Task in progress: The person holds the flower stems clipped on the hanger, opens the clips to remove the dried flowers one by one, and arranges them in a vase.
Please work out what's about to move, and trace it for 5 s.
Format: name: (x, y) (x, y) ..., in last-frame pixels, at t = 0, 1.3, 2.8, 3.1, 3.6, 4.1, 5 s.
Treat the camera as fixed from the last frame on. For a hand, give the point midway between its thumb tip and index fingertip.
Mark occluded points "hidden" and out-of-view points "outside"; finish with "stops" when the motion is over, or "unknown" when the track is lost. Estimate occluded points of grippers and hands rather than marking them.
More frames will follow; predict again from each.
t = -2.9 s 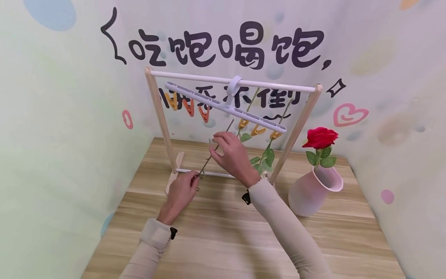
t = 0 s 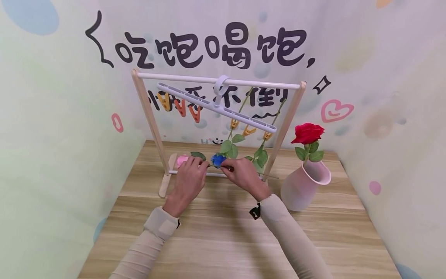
pink rose: (199, 159) (226, 143) (256, 109) (260, 106) (265, 103) (274, 99) (294, 102)
left hand: (206, 166) (195, 160) (217, 151) (222, 149) (225, 147) (228, 150) (228, 154)
right hand: (220, 168) (242, 154) (273, 128) (277, 125) (282, 122) (289, 119) (301, 121)

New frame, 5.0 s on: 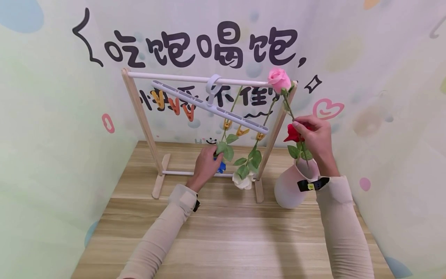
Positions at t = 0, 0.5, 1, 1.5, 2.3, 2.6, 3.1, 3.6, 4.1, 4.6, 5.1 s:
pink rose: (286, 101) (291, 108) (293, 115) (294, 124) (295, 141) (293, 144) stops
right hand: (293, 120) (298, 126) (298, 134) (299, 144) (297, 159) (295, 161) (295, 164) (298, 164) (305, 148) (295, 133) (254, 133)

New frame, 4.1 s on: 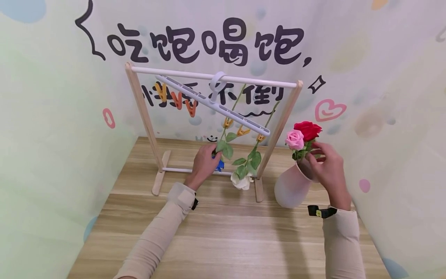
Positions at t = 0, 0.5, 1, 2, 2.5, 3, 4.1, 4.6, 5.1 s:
blue rose: (223, 143) (224, 144) (225, 144) (222, 146) (221, 147) (220, 151) (218, 153) (217, 155) (215, 165)
left hand: (220, 150) (220, 151) (222, 151) (220, 154) (218, 156) (220, 155) (218, 155) (213, 164) (209, 172)
right hand: (308, 149) (300, 134) (258, 132) (228, 130) (226, 124) (227, 120) (225, 119) (226, 120) (230, 120)

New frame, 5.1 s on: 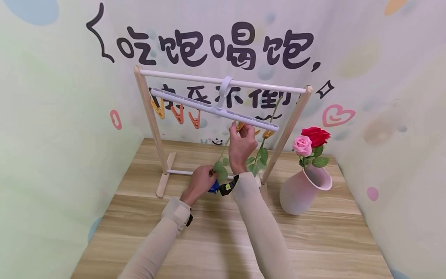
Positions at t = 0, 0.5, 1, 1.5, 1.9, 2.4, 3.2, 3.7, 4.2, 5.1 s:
blue rose: (220, 168) (219, 176) (217, 189) (214, 198) (210, 195) (207, 194) (205, 196) (204, 195) (202, 188) (203, 177)
left hand: (215, 175) (212, 183) (211, 197) (207, 206) (201, 205) (199, 204) (196, 205) (195, 201) (194, 189) (195, 172)
right hand: (237, 123) (238, 123) (239, 123) (238, 127) (238, 134) (221, 149) (214, 175) (216, 181) (216, 180) (219, 176)

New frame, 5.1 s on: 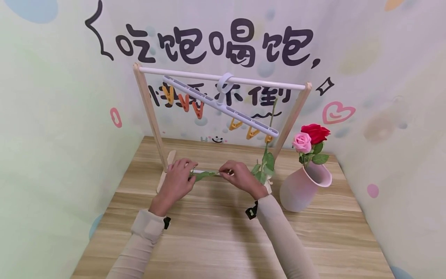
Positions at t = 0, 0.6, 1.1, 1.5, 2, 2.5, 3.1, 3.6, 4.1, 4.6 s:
blue rose: (203, 175) (203, 161) (205, 155) (201, 152) (201, 141) (206, 126) (225, 116) (244, 109) (266, 110) (290, 107)
left hand: (195, 170) (182, 159) (180, 167) (186, 175) (198, 177) (214, 171) (231, 164) (240, 159) (247, 159) (251, 157)
right hand: (219, 174) (225, 164) (227, 159) (225, 156) (225, 149) (230, 142) (249, 136) (268, 130) (286, 132) (305, 131)

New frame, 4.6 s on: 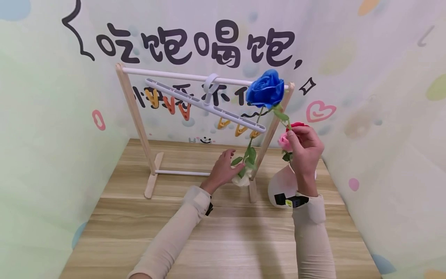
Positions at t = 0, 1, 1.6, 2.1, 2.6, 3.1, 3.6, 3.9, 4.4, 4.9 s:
blue rose: (275, 106) (298, 121) (306, 127) (305, 137) (302, 145) (303, 152) (304, 155) stops
white rose: (248, 157) (249, 153) (250, 151) (252, 149) (253, 147) (254, 145) (254, 145) (253, 145) (252, 147) (250, 148)
left hand: (239, 157) (244, 155) (247, 154) (249, 153) (250, 152) (249, 151) (249, 150) (247, 151) (245, 153) (244, 154)
right hand: (289, 129) (305, 140) (308, 149) (306, 155) (304, 161) (299, 166) (298, 169) (298, 169) (300, 170) (305, 171)

